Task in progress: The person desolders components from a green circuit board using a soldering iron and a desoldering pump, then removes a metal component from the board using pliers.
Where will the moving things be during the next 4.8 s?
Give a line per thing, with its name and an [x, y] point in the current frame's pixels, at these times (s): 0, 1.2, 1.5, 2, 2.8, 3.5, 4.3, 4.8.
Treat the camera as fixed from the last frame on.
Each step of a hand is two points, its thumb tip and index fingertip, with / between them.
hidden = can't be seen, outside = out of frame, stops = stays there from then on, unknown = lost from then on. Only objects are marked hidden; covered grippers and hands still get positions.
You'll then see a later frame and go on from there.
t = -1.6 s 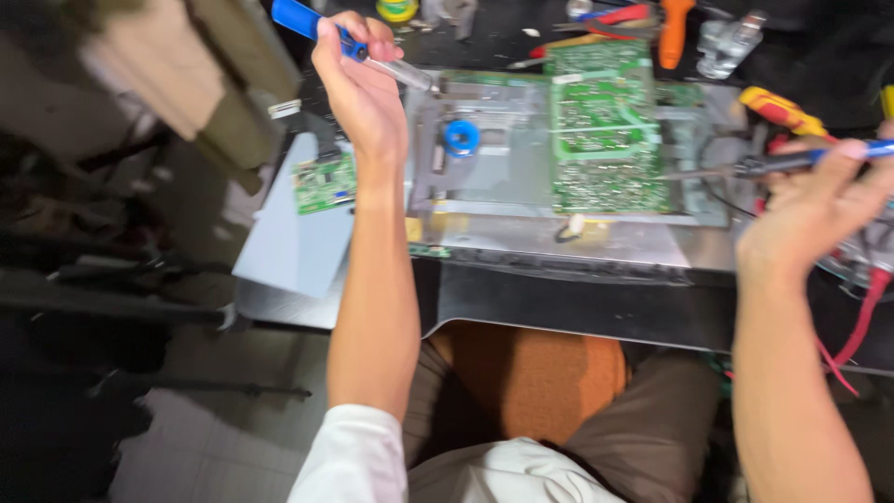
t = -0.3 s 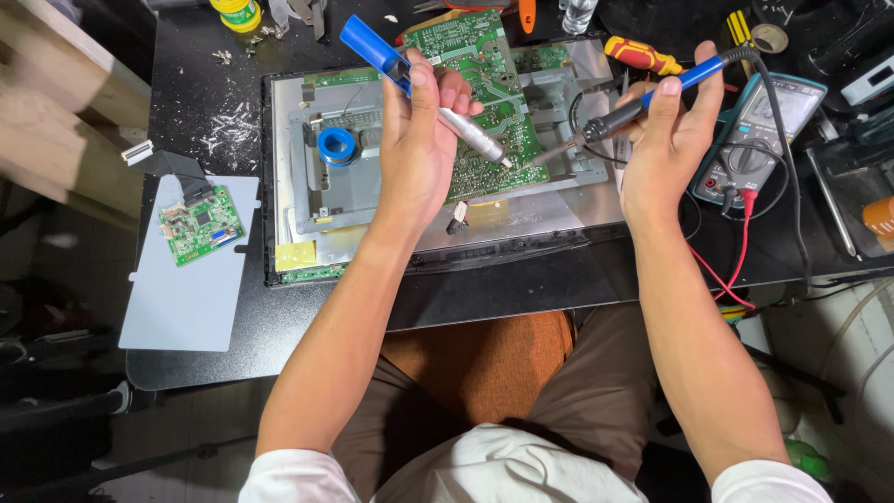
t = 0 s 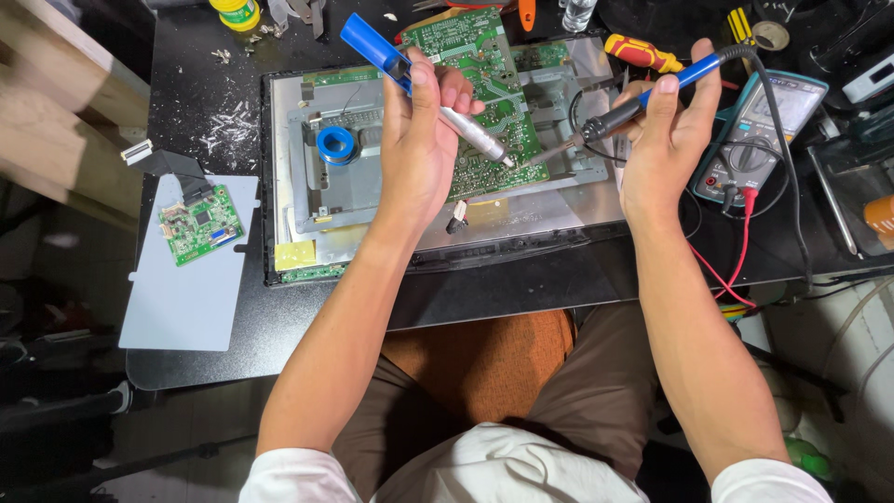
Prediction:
blue and silver desoldering pump: [426, 94] [442, 98] [451, 97] [309, 77] outside [337, 153] [393, 129] [393, 129]
blue-handled soldering iron: [626, 110] [626, 109] [652, 98] [649, 73] [627, 38] [616, 52] [581, 63] [608, 41]
large green circuit board: [482, 98] [482, 98] [482, 98] [482, 98] [482, 98] [482, 98] [488, 93] [485, 79]
left hand: [420, 70]/[433, 74] [446, 81]/[458, 78] [465, 77]/[476, 80] [217, 31]/[295, 40] [4, 110]/[99, 103] [390, 88]/[386, 102] [524, 114]/[436, 73] [537, 91]/[422, 47]
right hand: [670, 81]/[699, 50] [668, 80]/[700, 47] [703, 75]/[740, 48] [703, 71]/[700, 68] [628, 53]/[638, 39] [584, 85]/[576, 73] [568, 105]/[561, 90] [559, 106]/[582, 85]

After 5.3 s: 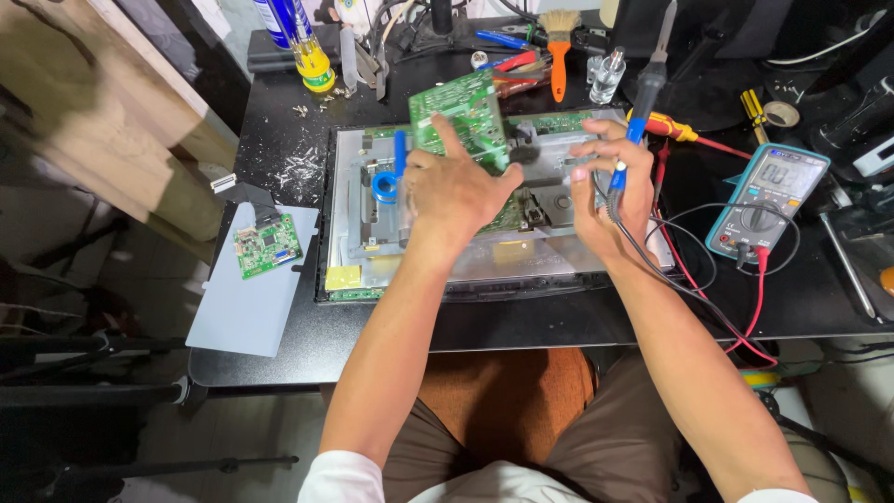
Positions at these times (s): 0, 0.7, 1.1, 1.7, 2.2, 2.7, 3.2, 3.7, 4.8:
blue-handled soldering iron: [644, 103] [789, 115] outside outside outside hidden hidden hidden hidden
large green circuit board: [467, 151] [482, 166] [468, 148] stops
small metal component: hidden hidden hidden hidden hidden hidden [558, 212] [544, 205] [562, 150]
left hand: [526, 169]/[429, 114] [576, 154]/[511, 80] outside outside outside [584, 82]/[594, 62] [445, 87]/[446, 75] [438, 103]/[441, 94] [439, 107]/[440, 97]
right hand: [575, 166]/[604, 144] [761, 211]/[787, 145] outside outside outside outside [559, 193]/[552, 188] [558, 201]/[543, 184] [570, 158]/[566, 133]

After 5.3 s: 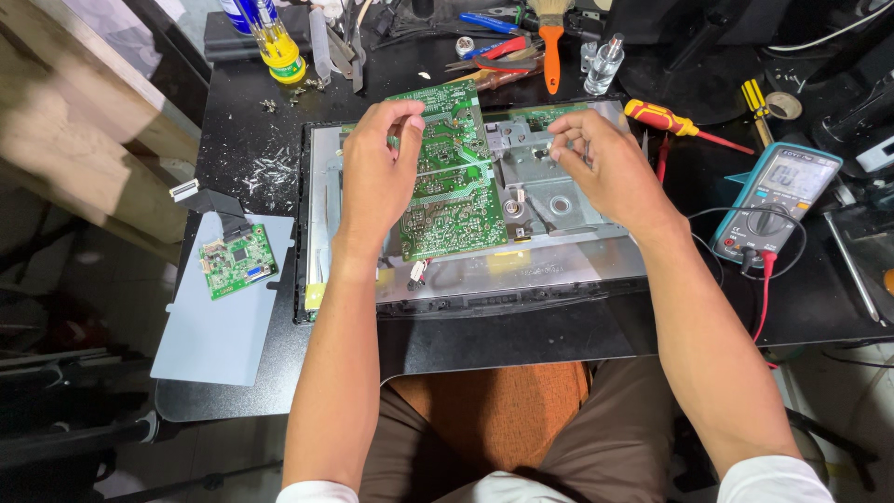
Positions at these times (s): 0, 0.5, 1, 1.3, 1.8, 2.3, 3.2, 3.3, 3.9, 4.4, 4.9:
small metal component: [545, 151] [531, 151] [517, 154] [512, 155] [504, 137] [488, 118] [476, 110] [474, 106] [467, 113] [467, 102] [496, 117]
small clear glass spray bottle: [603, 67] [603, 67] [603, 67] [603, 67] [603, 67] [603, 67] [603, 67] [603, 67] [609, 49] [595, 40] [546, 148]
left hand: [419, 118]/[421, 108] [474, 148]/[472, 129] [510, 183]/[503, 164] [506, 180]/[498, 166] [492, 155]/[486, 145] [471, 134]/[471, 141] [455, 125]/[455, 102] [455, 123]/[453, 96] [454, 132]/[458, 101] [453, 127]/[457, 94] [478, 136]/[482, 111]
right hand: [552, 157]/[554, 133] [543, 157]/[543, 134] [531, 168]/[531, 143] [524, 171]/[526, 147] [589, 120]/[601, 98] [611, 110]/[623, 94] [608, 105]/[624, 91] [609, 105]/[626, 88] [593, 60]/[628, 34] [596, 35]/[617, 3] [559, 122]/[538, 91]

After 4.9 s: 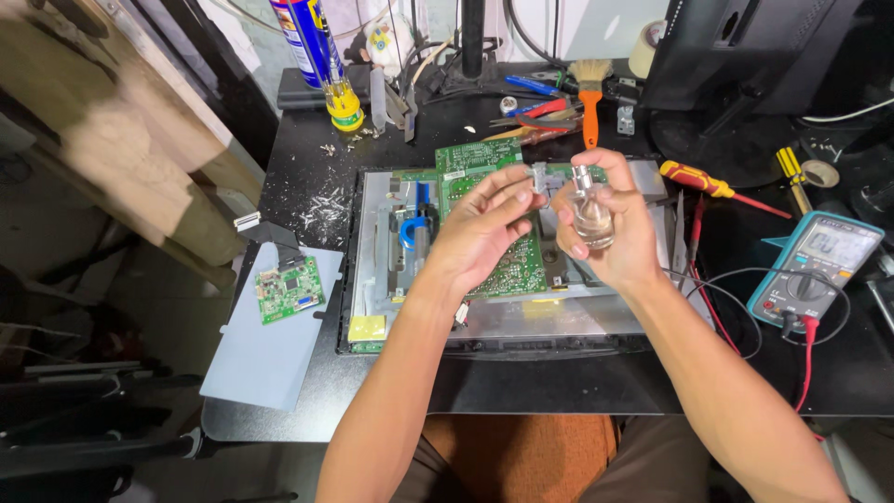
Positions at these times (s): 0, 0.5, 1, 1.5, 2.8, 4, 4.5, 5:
small metal component: [539, 179] [548, 184] [537, 193] [321, 185] [294, 151] [290, 152] stops
small clear glass spray bottle: [591, 212] [593, 204] [588, 220] [360, 229] [262, 195] [269, 186] [271, 181] [283, 169]
left hand: [522, 195]/[526, 172] [527, 199]/[533, 174] [517, 209]/[545, 171] [307, 209]/[320, 164] [288, 176]/[296, 142] [280, 175]/[287, 136] [279, 176]/[288, 139] [280, 167]/[278, 146]
right hand: [599, 188]/[581, 159] [576, 197]/[586, 162] [590, 194]/[578, 169] [375, 198]/[376, 162] [286, 167]/[292, 150] [291, 167]/[294, 142] [293, 164]/[298, 141] [295, 153]/[300, 133]

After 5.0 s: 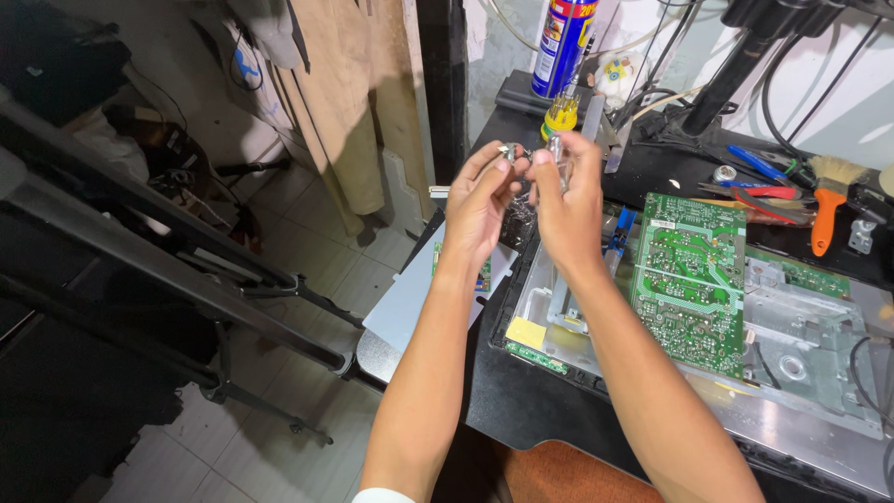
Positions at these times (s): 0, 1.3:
small clear glass spray bottle: [557, 168] [540, 189]
left hand: [501, 161]/[502, 143] [526, 179]/[509, 146]
right hand: [540, 155]/[548, 139] [543, 154]/[530, 191]

